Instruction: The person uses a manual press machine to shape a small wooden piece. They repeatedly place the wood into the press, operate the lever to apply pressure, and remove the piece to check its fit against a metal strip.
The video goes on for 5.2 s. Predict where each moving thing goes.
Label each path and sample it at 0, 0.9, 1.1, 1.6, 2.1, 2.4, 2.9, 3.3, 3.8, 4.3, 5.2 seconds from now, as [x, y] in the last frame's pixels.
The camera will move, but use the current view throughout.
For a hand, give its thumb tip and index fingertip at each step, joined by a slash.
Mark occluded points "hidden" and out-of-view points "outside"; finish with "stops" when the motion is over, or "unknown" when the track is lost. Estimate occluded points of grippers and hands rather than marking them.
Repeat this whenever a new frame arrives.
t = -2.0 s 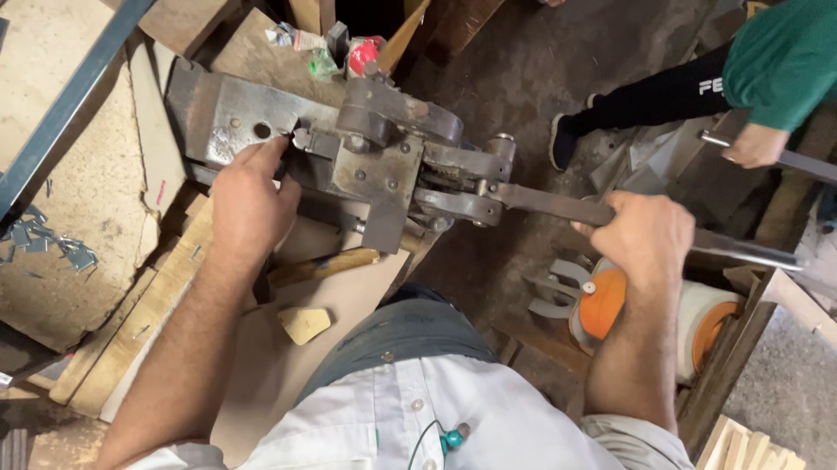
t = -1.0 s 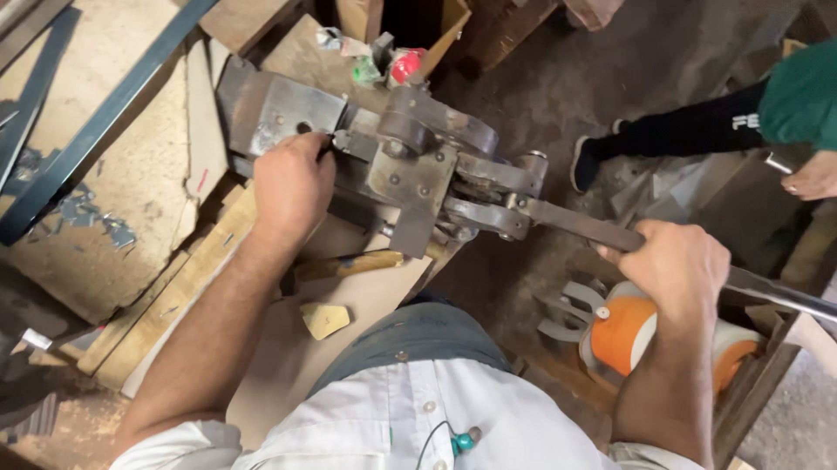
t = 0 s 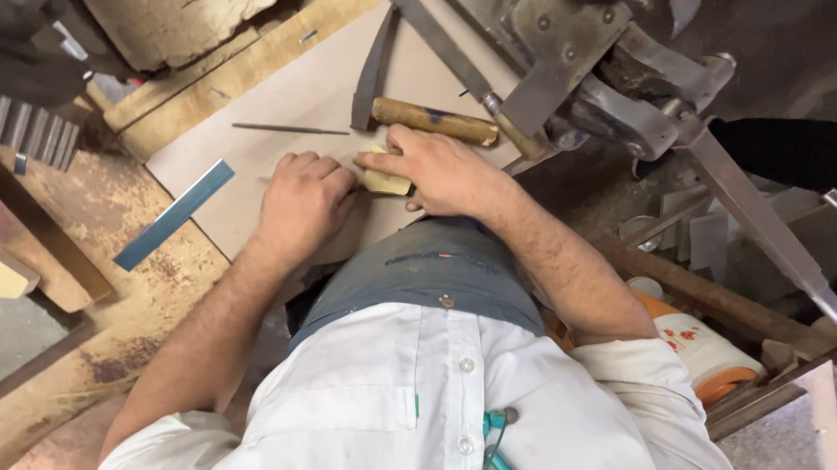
small yellow wooden template: [386, 176] [426, 173] [431, 174] [432, 183] [428, 196] [421, 195] [431, 180] [448, 203] stops
bent dark steel strip: [362, 192] [342, 112] [344, 105] [354, 130] [370, 160] [379, 176] [392, 201] outside outside outside outside
long steel press lever: [765, 225] [765, 225] [765, 225] [765, 225] [765, 225] [765, 225] [765, 225] [797, 251] [796, 278] [794, 282] [783, 303]
left hand: [355, 198]/[347, 191] [416, 177]/[396, 150] [419, 178]/[401, 148] [375, 160]/[360, 152] [365, 212]/[386, 197] [357, 212]/[388, 202] [344, 211]/[378, 196] [445, 12]/outside [444, 3]/outside outside outside
right hand: [411, 213]/[360, 158] [425, 189]/[415, 140] [418, 195]/[420, 141] [420, 215]/[420, 152] [428, 227]/[405, 173] [425, 229]/[398, 176] [453, 217]/[432, 152] [678, 205]/[743, 174] [701, 231]/[720, 230] [719, 250]/[724, 237] [709, 261]/[709, 247]

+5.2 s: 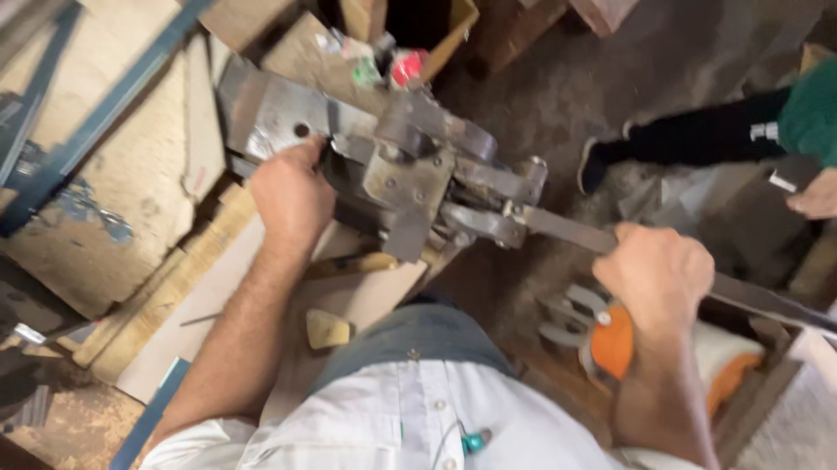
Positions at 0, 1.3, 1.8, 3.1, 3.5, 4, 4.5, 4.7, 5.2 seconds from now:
small yellow wooden template: [327, 329] [351, 315] [354, 336] [362, 323] [336, 293] stops
bent dark steel strip: [328, 128] [325, 313] [337, 300] [350, 270] [298, 227] [325, 109] [321, 104] [313, 99] [326, 104]
long steel press lever: [674, 268] [630, 221] [630, 221] [630, 221] [630, 221] [639, 219] [652, 221] [652, 211] [661, 220]
left hand: [312, 162]/[322, 137] [342, 345]/[332, 332] [366, 344]/[340, 317] [364, 316]/[357, 307] [319, 271]/[305, 252] [320, 137]/[321, 126] [318, 130]/[318, 122] stops
right hand: [611, 254]/[610, 240] [368, 300]/[346, 283] [370, 318]/[364, 296] [371, 340]/[368, 287] [391, 289]/[391, 243] [586, 209]/[610, 194] [589, 220]/[612, 203] [590, 216]/[624, 211] [602, 222]/[627, 217]

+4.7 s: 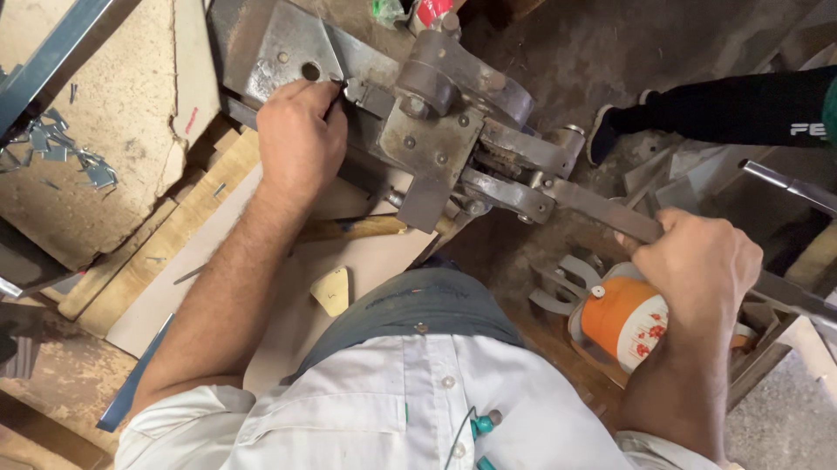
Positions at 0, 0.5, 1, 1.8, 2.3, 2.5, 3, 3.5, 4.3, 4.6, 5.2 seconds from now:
small yellow wooden template: [331, 290] [331, 290] [331, 290] [331, 290] [359, 268] [390, 244] [404, 251] [393, 263] [394, 285] stops
bent dark steel strip: [340, 72] [354, 81] [361, 89] [362, 122] [309, 201] [353, 199] [398, 193] [372, 204] [370, 168] [380, 93] [370, 82]
long steel press lever: [693, 253] [703, 267] [704, 277] [652, 261] [652, 261] [652, 261] [652, 261] [652, 261] [708, 241] [693, 246] [710, 260]
left hand: [336, 107]/[338, 93] [338, 112]/[345, 95] [336, 118]/[344, 102] [352, 164]/[346, 144] [322, 251]/[307, 234] [343, 249]/[340, 233] [381, 243]/[371, 231] [372, 251]/[357, 240] [324, 207]/[348, 193] [338, 119]/[354, 109] [331, 104]/[344, 94]
right hand: [619, 241]/[656, 240] [631, 250]/[658, 247] [633, 254]/[652, 247] [516, 242]/[537, 225] [365, 282]/[356, 226] [392, 267]/[397, 199] [389, 278]/[403, 214] [399, 273]/[381, 228] [601, 231]/[632, 198] [625, 224]/[646, 214] [649, 250]/[651, 229]

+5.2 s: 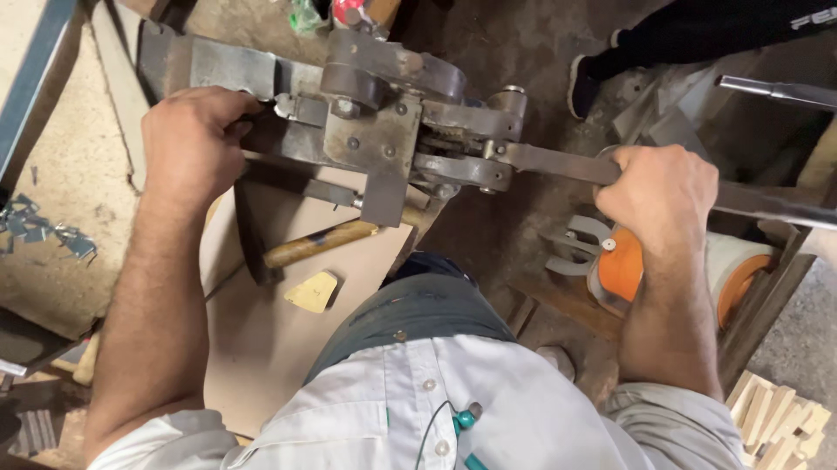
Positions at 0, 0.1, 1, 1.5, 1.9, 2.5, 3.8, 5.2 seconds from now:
small yellow wooden template: [311, 292] [311, 292] [311, 292] [311, 292] [311, 292] [311, 293] [324, 292] [296, 313]
bent dark steel strip: [273, 91] [270, 91] [274, 84] [271, 77] [277, 174] [285, 285] hidden [262, 67]
long steel press lever: [667, 185] [665, 181] [669, 189] [668, 180] [623, 169] [623, 169] [623, 169] [661, 201]
left hand: [241, 124]/[249, 110] [241, 124]/[248, 110] [264, 138]/[272, 108] [264, 130]/[264, 101] [282, 292]/[304, 280] [325, 315]/[317, 309] [293, 310]/[302, 296] [254, 119]/[252, 109]
right hand: [610, 189]/[610, 166] [608, 186]/[608, 167] [611, 187]/[612, 171] [597, 184]/[615, 165] [483, 224]/[497, 209] [336, 291]/[310, 267] [370, 282]/[335, 250] [609, 197]/[630, 179]

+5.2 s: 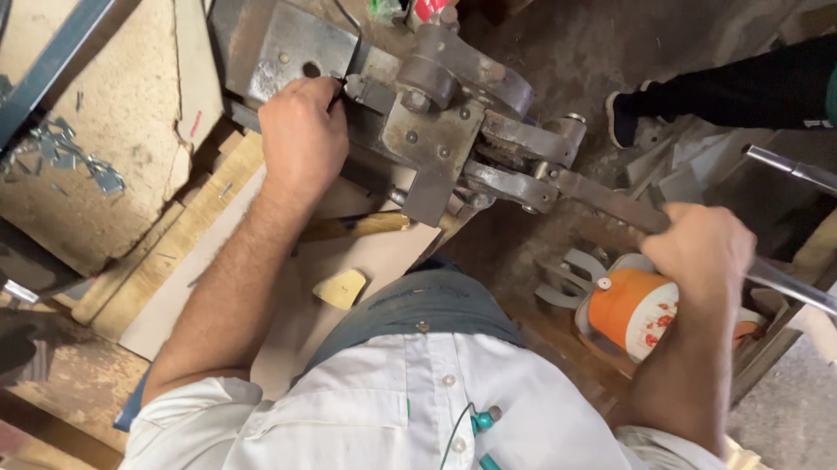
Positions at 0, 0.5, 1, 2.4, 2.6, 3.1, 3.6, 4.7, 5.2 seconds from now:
small yellow wooden template: [340, 289] [340, 289] [340, 289] [340, 289] [340, 289] [340, 289] [340, 289] [359, 275] [358, 281]
bent dark steel strip: [354, 55] [354, 55] [349, 55] [343, 65] [338, 74] [341, 77] [347, 85] [346, 270] [339, 256]
long steel press lever: [700, 245] [708, 239] [711, 239] [708, 245] [709, 244] [712, 246] [708, 251] [645, 232] [645, 232]
left hand: [334, 101]/[336, 92] [329, 112]/[334, 90] [317, 121]/[336, 84] [301, 136]/[340, 88] [298, 139]/[337, 90] [291, 138]/[340, 93] [287, 130]/[339, 97] [319, 281]/[332, 271] [377, 299]/[358, 272]
right hand: [642, 235]/[663, 222] [635, 231]/[660, 221] [643, 229]/[665, 216] [636, 237]/[666, 224] [639, 236]/[669, 224] [636, 237]/[664, 225] [630, 241]/[653, 228] [408, 282]/[377, 245] [376, 277]/[363, 254]

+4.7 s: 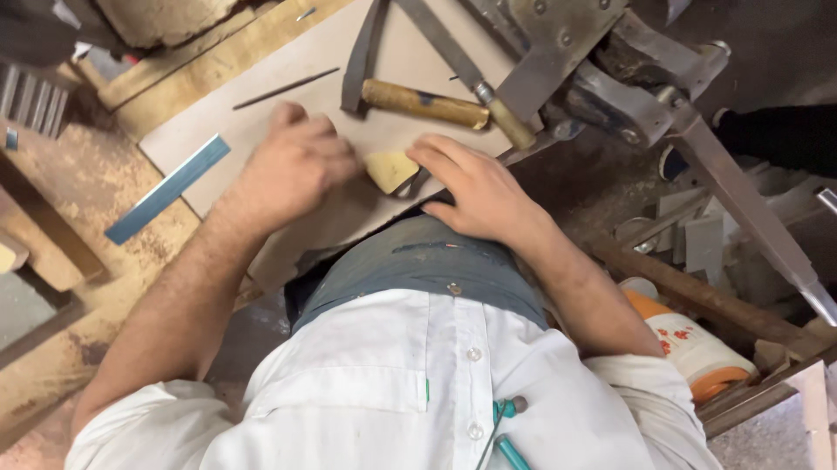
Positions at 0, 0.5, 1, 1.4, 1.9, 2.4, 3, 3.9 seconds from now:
small yellow wooden template: [390, 170] [383, 180] [404, 169] [408, 163] [402, 150] [349, 120] stops
bent dark steel strip: [366, 170] [361, 155] [408, 124] [411, 120] [367, 94] outside outside outside
long steel press lever: [758, 218] [758, 218] [758, 218] [758, 218] [758, 218] [780, 201] [774, 228] [743, 232]
left hand: [333, 170]/[351, 164] [384, 217]/[372, 183] [386, 181]/[381, 142] [391, 162]/[390, 157] [374, 141]/[366, 130] outside outside outside
right hand: [429, 209]/[413, 152] [394, 191]/[392, 159] [401, 196]/[419, 130] [400, 192]/[424, 140] [409, 170]/[415, 129] [649, 159]/[712, 129] [704, 207]/[724, 199] [674, 212]/[695, 197]

